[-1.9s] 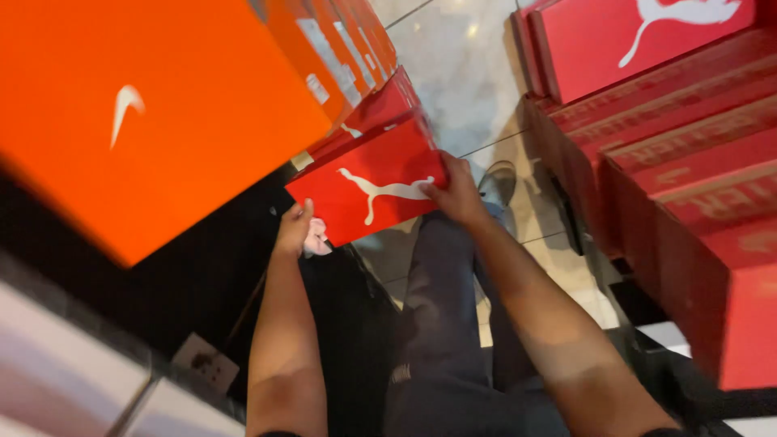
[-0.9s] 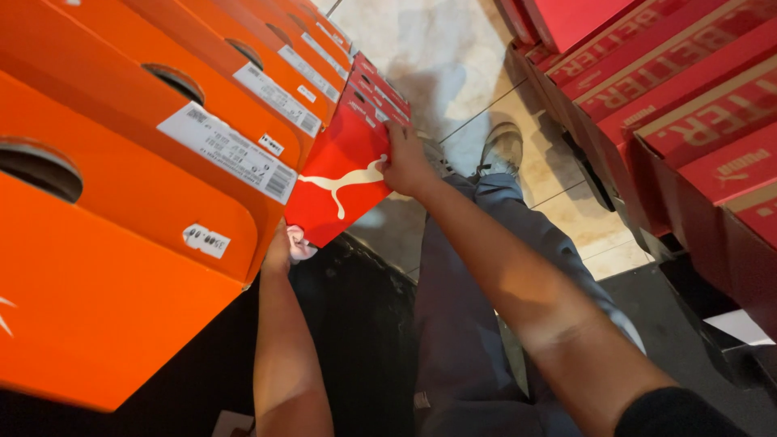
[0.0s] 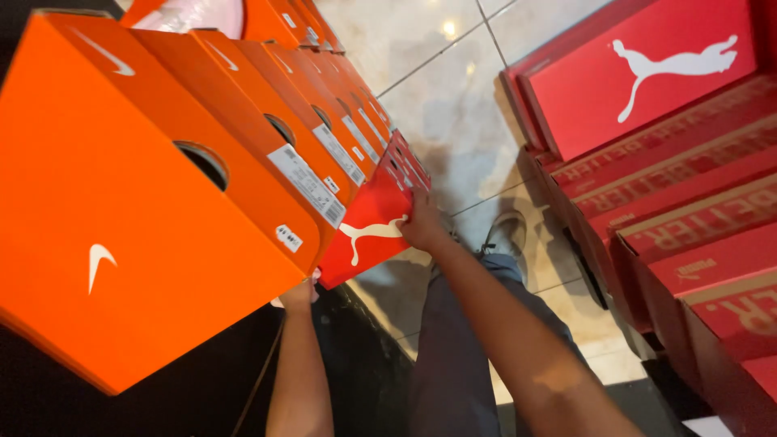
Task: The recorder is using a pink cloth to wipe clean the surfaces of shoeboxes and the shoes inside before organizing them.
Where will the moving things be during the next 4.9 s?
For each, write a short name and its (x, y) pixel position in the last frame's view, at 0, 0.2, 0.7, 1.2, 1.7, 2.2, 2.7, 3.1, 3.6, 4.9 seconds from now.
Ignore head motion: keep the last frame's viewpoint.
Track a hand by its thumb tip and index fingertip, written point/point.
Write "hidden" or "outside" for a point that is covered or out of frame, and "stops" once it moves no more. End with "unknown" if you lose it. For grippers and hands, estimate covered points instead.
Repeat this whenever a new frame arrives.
red Puma shoebox: (643, 73) (643, 73) (643, 73) (643, 73) (626, 74) (575, 88) outside outside outside outside
pink cloth: (312, 284) (316, 291) (414, 246) outside (712, 24) (686, 40) outside outside outside outside
left hand: (295, 238)/(300, 240) (299, 257)/(296, 259) (370, 239)/(394, 217) (518, 133)/(491, 136) (572, 84)/(523, 88) (523, 86)/(480, 93) outside unknown
right hand: (396, 221)/(411, 187) (397, 220)/(416, 178) (402, 265)/(418, 233) (572, 3)/outside (699, 33)/(742, 7) (669, 21)/(696, 6) outside unknown

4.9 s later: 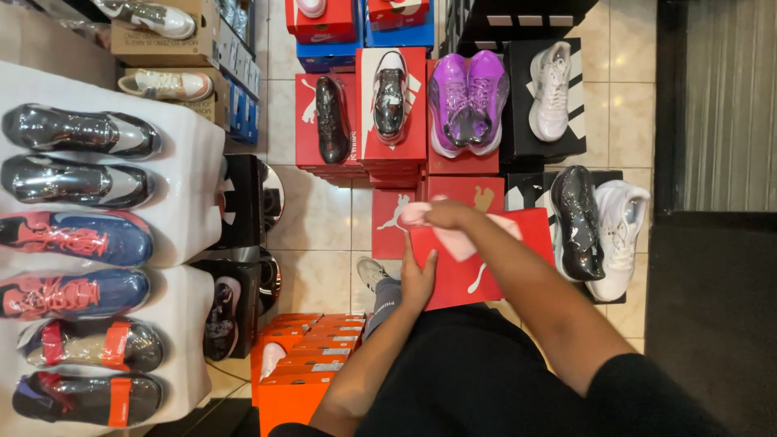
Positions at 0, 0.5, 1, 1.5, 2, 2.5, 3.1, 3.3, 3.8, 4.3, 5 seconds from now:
red Puma shoebox: (478, 259) (482, 256) (489, 251) (490, 255) (489, 253) (496, 254) (493, 220) (489, 215) (488, 218) (486, 230) (488, 232)
pink cloth: (452, 233) (516, 219) (512, 220) (511, 219) (541, 238) (561, 286) (535, 216) (500, 258) (524, 221) (522, 297) (536, 273)
left hand: (434, 251)/(406, 232) (436, 248)/(408, 229) (423, 246)/(412, 229) (422, 246)/(412, 228) (415, 250)/(403, 233) (415, 246)/(404, 223) (452, 215)/(440, 191) (445, 212)/(435, 190) (440, 217)/(433, 192) (455, 262)/(424, 229) (473, 259)/(479, 228)
right hand: (419, 229)/(430, 220) (470, 210)/(485, 205) (490, 218)/(500, 188) (508, 247)/(505, 214) (533, 224)/(546, 218) (562, 284)/(567, 283) (530, 207)/(531, 211) (493, 256)/(493, 257) (521, 219)/(509, 219) (532, 278)/(527, 274) (540, 254)/(543, 257)

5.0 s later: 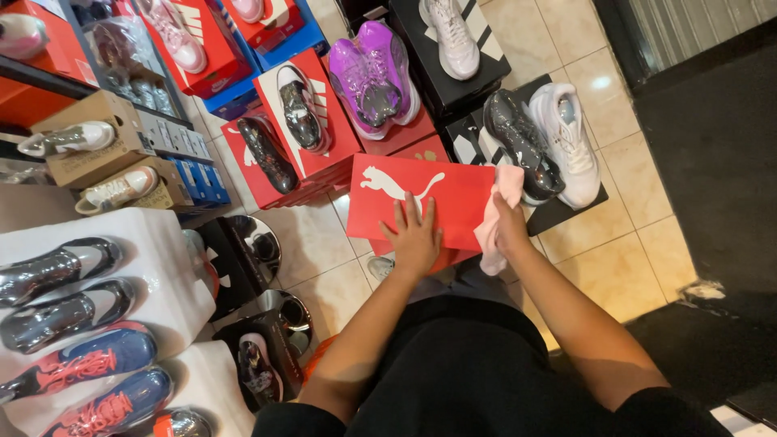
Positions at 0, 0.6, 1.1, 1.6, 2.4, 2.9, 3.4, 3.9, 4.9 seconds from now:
red Puma shoebox: (422, 202) (423, 208) (427, 200) (406, 194) (381, 193) (386, 203) (381, 201) (386, 190) (433, 182)
pink cloth: (499, 212) (493, 200) (470, 232) (402, 205) (359, 184) (347, 177) (343, 167) (461, 217) (463, 109)
left hand: (438, 226)/(430, 195) (376, 234)/(327, 207) (393, 230)/(378, 209) (364, 219)/(351, 181) (325, 231)/(303, 186) (325, 251)/(307, 212) (326, 246)/(306, 207) (324, 221)/(320, 190) (441, 225)/(410, 239)
right hand: (492, 195)/(502, 194) (507, 181)/(506, 181) (467, 216)/(469, 217) (393, 210)/(394, 220) (365, 191)/(355, 164) (359, 185)/(342, 149) (361, 183)/(342, 146) (471, 204)/(466, 189) (452, 121)/(458, 98)

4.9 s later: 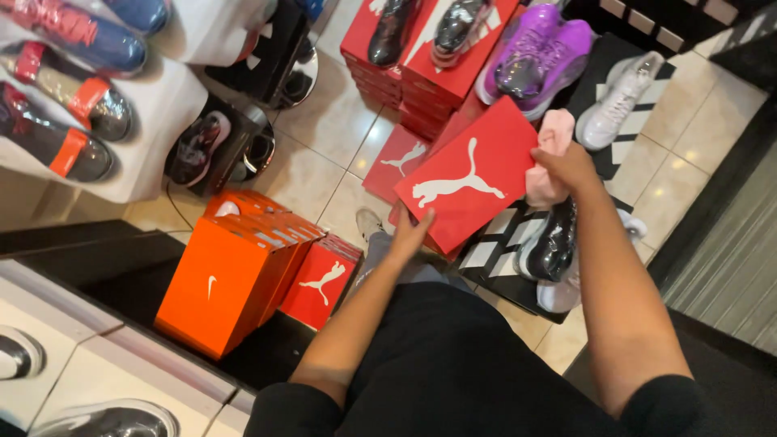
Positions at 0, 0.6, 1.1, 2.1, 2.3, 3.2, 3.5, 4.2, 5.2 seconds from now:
red Puma shoebox: (469, 176) (452, 181) (453, 189) (357, 294) (330, 306) (326, 305) (327, 305) (324, 313) (324, 313)
pink cloth: (549, 158) (469, 257) (483, 148) (407, 264) (375, 273) (347, 273) (348, 273) (357, 229) (399, 144)
left hand: (440, 206)/(406, 192) (446, 113)/(452, 83) (424, 258)/(412, 239) (317, 329)/(316, 322) (292, 335)/(295, 332) (284, 327)/(284, 338) (282, 347)/(275, 360) (303, 321)/(292, 332) (385, 210)/(382, 213)
right hand: (534, 154)/(554, 147) (456, 248)/(470, 254) (464, 145)/(474, 117) (387, 280)/(400, 254) (368, 287)/(377, 265) (347, 284)/(351, 266) (347, 284)/(352, 265) (354, 239)/(355, 231) (400, 154)/(410, 144)

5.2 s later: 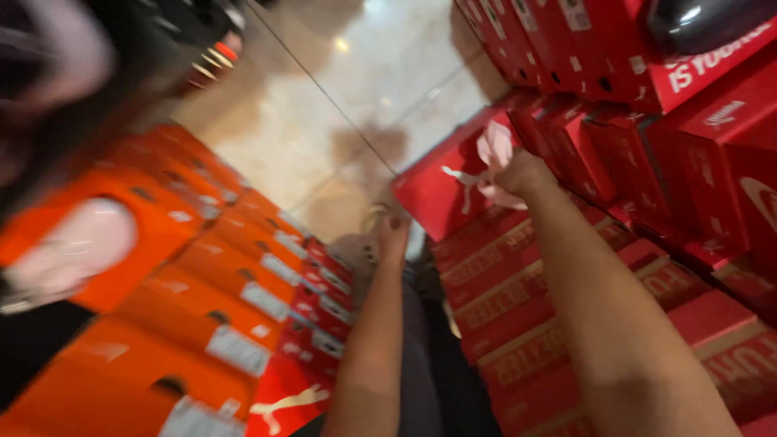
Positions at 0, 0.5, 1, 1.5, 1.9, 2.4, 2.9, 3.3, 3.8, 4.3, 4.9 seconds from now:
red Puma shoebox: (459, 180) (443, 179) (424, 170) outside outside outside outside outside outside outside outside
pink cloth: (495, 158) (511, 146) (500, 144) outside outside outside outside outside outside outside outside
left hand: (410, 219)/(400, 216) (403, 184)/(379, 185) (366, 186)/(357, 190) outside outside outside outside outside outside outside outside
right hand: (495, 183)/(510, 162) (504, 155)/(526, 137) (484, 149)/(497, 139) outside outside outside outside outside outside outside outside/(759, 421)

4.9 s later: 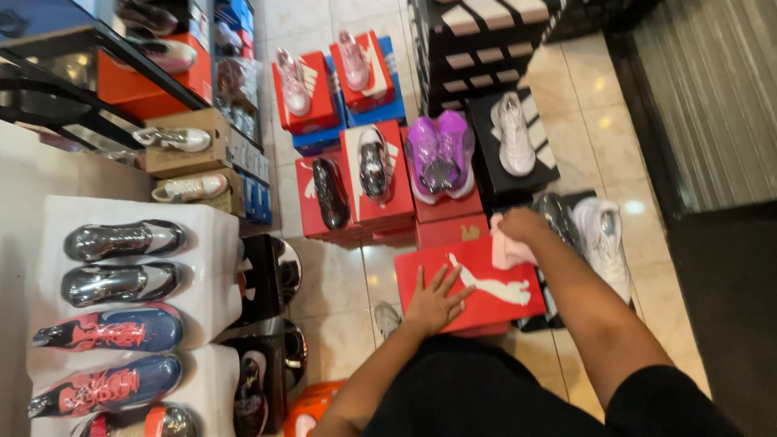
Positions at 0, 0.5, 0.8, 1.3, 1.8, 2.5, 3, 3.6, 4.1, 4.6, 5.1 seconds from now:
red Puma shoebox: (469, 285) (471, 295) (485, 292) (484, 294) (474, 299) (487, 298) (484, 287) (485, 296) (485, 294) (499, 299) (495, 313)
pink cloth: (507, 246) (500, 260) (439, 280) (440, 284) (525, 261) (450, 343) (459, 315) (404, 282) (408, 302) (433, 301) (492, 352)
left hand: (464, 305)/(475, 287) (441, 290)/(432, 273) (415, 282)/(401, 268) (418, 287)/(397, 262) (413, 282)/(397, 264) (421, 286)/(404, 267) (461, 342)/(452, 299) (414, 271)/(405, 268) (412, 298)/(410, 297) (430, 302)/(436, 293) (502, 351)/(499, 338)
right hand: (498, 223)/(507, 225) (480, 298)/(476, 273) (434, 312)/(425, 301) (438, 338)/(421, 311) (517, 248)/(530, 239) (458, 335)/(456, 332) (471, 306)/(460, 294) (498, 309)/(529, 259) (497, 306)/(534, 257) (657, 323)/(610, 303) (494, 377)/(485, 324)

